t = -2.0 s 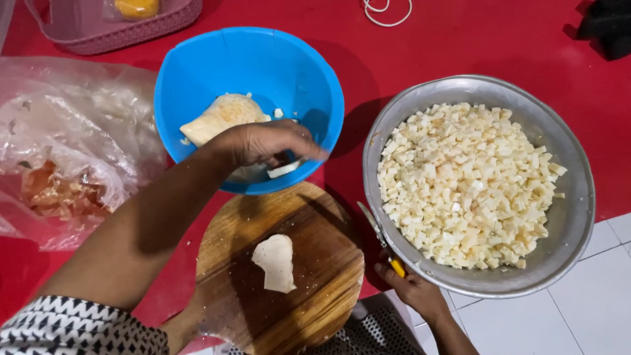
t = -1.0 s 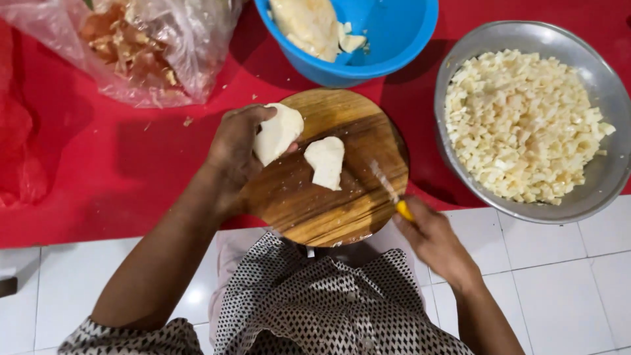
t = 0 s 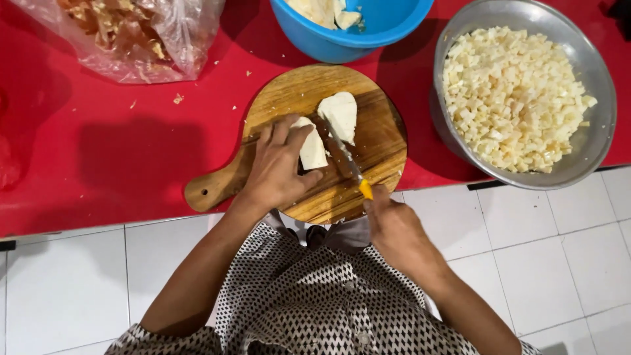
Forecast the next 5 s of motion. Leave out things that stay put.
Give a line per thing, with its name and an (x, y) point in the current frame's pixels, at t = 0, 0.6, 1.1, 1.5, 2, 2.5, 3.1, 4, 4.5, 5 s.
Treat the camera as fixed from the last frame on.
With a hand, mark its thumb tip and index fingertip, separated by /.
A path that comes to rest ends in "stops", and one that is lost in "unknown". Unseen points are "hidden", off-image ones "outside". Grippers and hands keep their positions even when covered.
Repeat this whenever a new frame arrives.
yellow-handled knife: (359, 178) (338, 174) (331, 172) (344, 185) (332, 173) (340, 183) (336, 185) (340, 187) (330, 183) (338, 186)
left hand: (320, 178)/(311, 128) (318, 170)/(309, 126) (318, 167)/(309, 124) (315, 169)/(309, 125) (315, 169)/(306, 128) (312, 167)/(305, 128) (311, 166)/(301, 133) (309, 169)/(298, 137) (308, 167)/(296, 140) (292, 156)/(291, 134)
right hand: (365, 213)/(368, 206) (344, 204)/(346, 202) (341, 208)/(339, 202) (354, 215)/(352, 213) (336, 199)/(342, 200) (343, 208)/(349, 214) (335, 214)/(346, 215) (341, 209)/(352, 213) (333, 203)/(344, 204) (339, 209)/(351, 206)

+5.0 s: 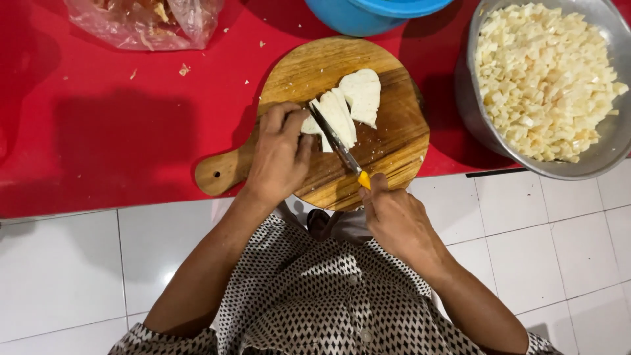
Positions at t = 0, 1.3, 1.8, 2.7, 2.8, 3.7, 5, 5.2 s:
yellow-handled knife: (358, 172) (353, 178) (371, 154) hidden hidden (390, 154) (388, 180) (381, 179)
white cassava slice: (331, 121) (330, 122) (331, 122) (334, 127) (339, 129) (347, 140) stops
left hand: (308, 139)/(307, 115) (301, 129)/(303, 126) (314, 139)/(301, 125) (324, 151)/(337, 113) (337, 142)/(345, 113) (352, 153)/(344, 121) (347, 154)/(344, 126) (346, 153)/(345, 127)
right hand: (359, 195)/(369, 193) (356, 200)/(364, 201) (378, 176)/(375, 190) (393, 299)/(377, 277) (397, 301)/(380, 278) (397, 177)/(402, 179) (397, 204)/(395, 203) (388, 202)/(390, 201)

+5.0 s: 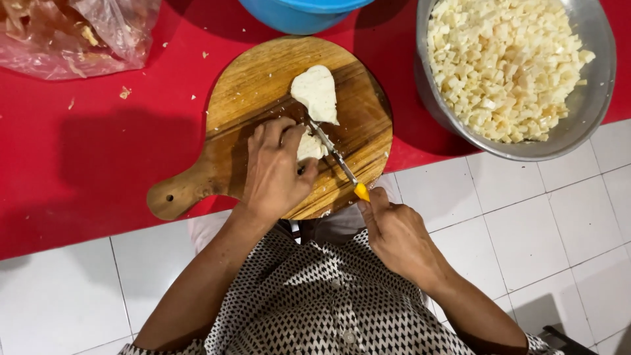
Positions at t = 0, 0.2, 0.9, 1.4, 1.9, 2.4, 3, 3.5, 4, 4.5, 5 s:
yellow-handled knife: (355, 182) (347, 182) (340, 184) (341, 185) (344, 181) (333, 188) (339, 182) (331, 185) (327, 188) stops
left hand: (309, 160)/(303, 132) (309, 159)/(305, 133) (306, 161)/(303, 132) (303, 162)/(301, 136) (302, 164)/(294, 131) (301, 163)/(297, 139) (296, 171)/(291, 131) (297, 166)/(290, 142) (295, 169)/(287, 142) (291, 170)/(281, 145) (286, 165)/(284, 156)
right hand: (364, 207)/(366, 206) (355, 206)/(360, 203) (348, 208)/(353, 207) (347, 207)/(351, 207) (349, 205)/(353, 205) (338, 213)/(342, 213) (348, 207)/(346, 209) (337, 211)/(344, 212) (333, 211)/(339, 215) (333, 209)/(343, 213) (327, 212)/(341, 210)

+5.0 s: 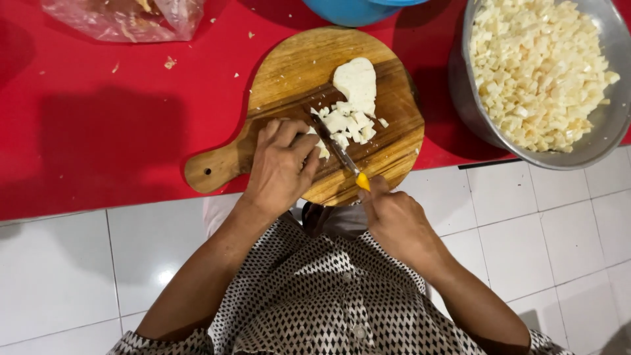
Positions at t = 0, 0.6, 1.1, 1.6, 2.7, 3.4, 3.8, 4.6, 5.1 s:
yellow-handled knife: (357, 173) (354, 187) (355, 183) (353, 178) (361, 181) (335, 192) (345, 179) (388, 147) (420, 142)
white cassava slice: (340, 127) (338, 128) (339, 127) (339, 127) (343, 130) (343, 130) (343, 130) (366, 99) (366, 110)
white cassava slice: (357, 84) (357, 84) (357, 84) (357, 84) (357, 84) (360, 85) (365, 83) (316, 151) (309, 158)
left hand: (318, 151)/(317, 142) (314, 154)/(313, 143) (308, 157)/(304, 141) (304, 156)/(299, 140) (314, 111)/(310, 93) (358, 98)/(354, 81) (359, 79)/(356, 65) (311, 148)/(297, 134) (336, 91)/(340, 88)
right hand: (357, 200)/(368, 201) (363, 208)/(362, 206) (364, 207)/(367, 209) (364, 200)/(363, 203) (374, 205)/(369, 209) (348, 211)/(353, 214) (357, 199)/(363, 204) (394, 172)/(400, 175) (424, 166)/(429, 175)

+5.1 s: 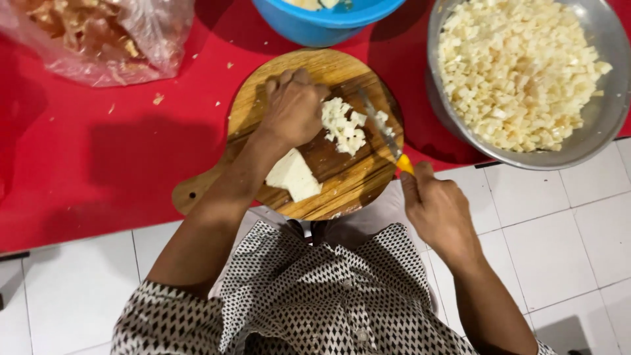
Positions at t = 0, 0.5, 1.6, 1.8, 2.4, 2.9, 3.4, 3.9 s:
yellow-handled knife: (397, 153) (391, 150) (341, 183) (353, 163) (361, 191) (334, 201) (332, 203) (329, 199)
white cassava slice: (344, 125) (336, 125) (335, 122) (335, 120) (336, 123) stops
left hand: (317, 108)/(322, 104) (302, 97)/(303, 94) (302, 197)/(289, 159) (340, 204)/(342, 152) (304, 197)/(286, 141) (309, 194)/(291, 159) stops
right hand: (400, 177)/(410, 184) (398, 175)/(407, 180) (362, 211)/(363, 202) (367, 196)/(380, 180) (378, 224)/(373, 219) (346, 235)/(347, 228) (344, 236)/(345, 229) (343, 226)/(341, 223)

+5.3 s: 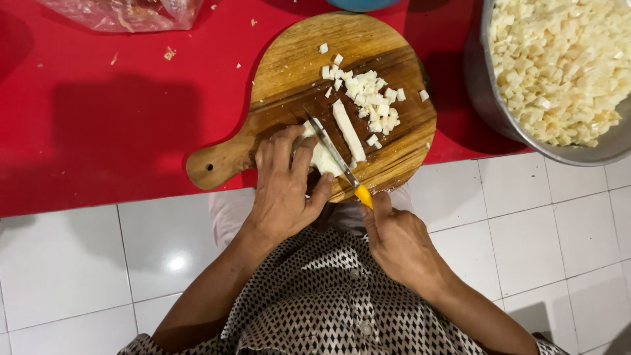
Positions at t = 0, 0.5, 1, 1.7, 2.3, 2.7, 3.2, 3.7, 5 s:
yellow-handled knife: (355, 183) (359, 177) (351, 182) (353, 183) (350, 185) (352, 194) (364, 185) (403, 170) (394, 180)
white cassava slice: (326, 149) (329, 144) (329, 141) (328, 142) (328, 139) (329, 141) (329, 140) (340, 126) (344, 138)
left hand: (328, 173)/(317, 140) (315, 165)/(316, 140) (315, 163)/(313, 146) (306, 161)/(309, 153) (299, 163)/(304, 158) (299, 158)/(301, 157) (284, 156)/(286, 142) (361, 144)/(317, 125) (329, 180)/(338, 115)
right hand: (365, 213)/(368, 218) (368, 207)/(368, 213) (356, 212)/(366, 212) (362, 207)/(367, 210) (362, 207)/(367, 211) (365, 218)/(372, 216) (375, 215)/(380, 222) (412, 197)/(418, 196) (406, 209)/(404, 203)

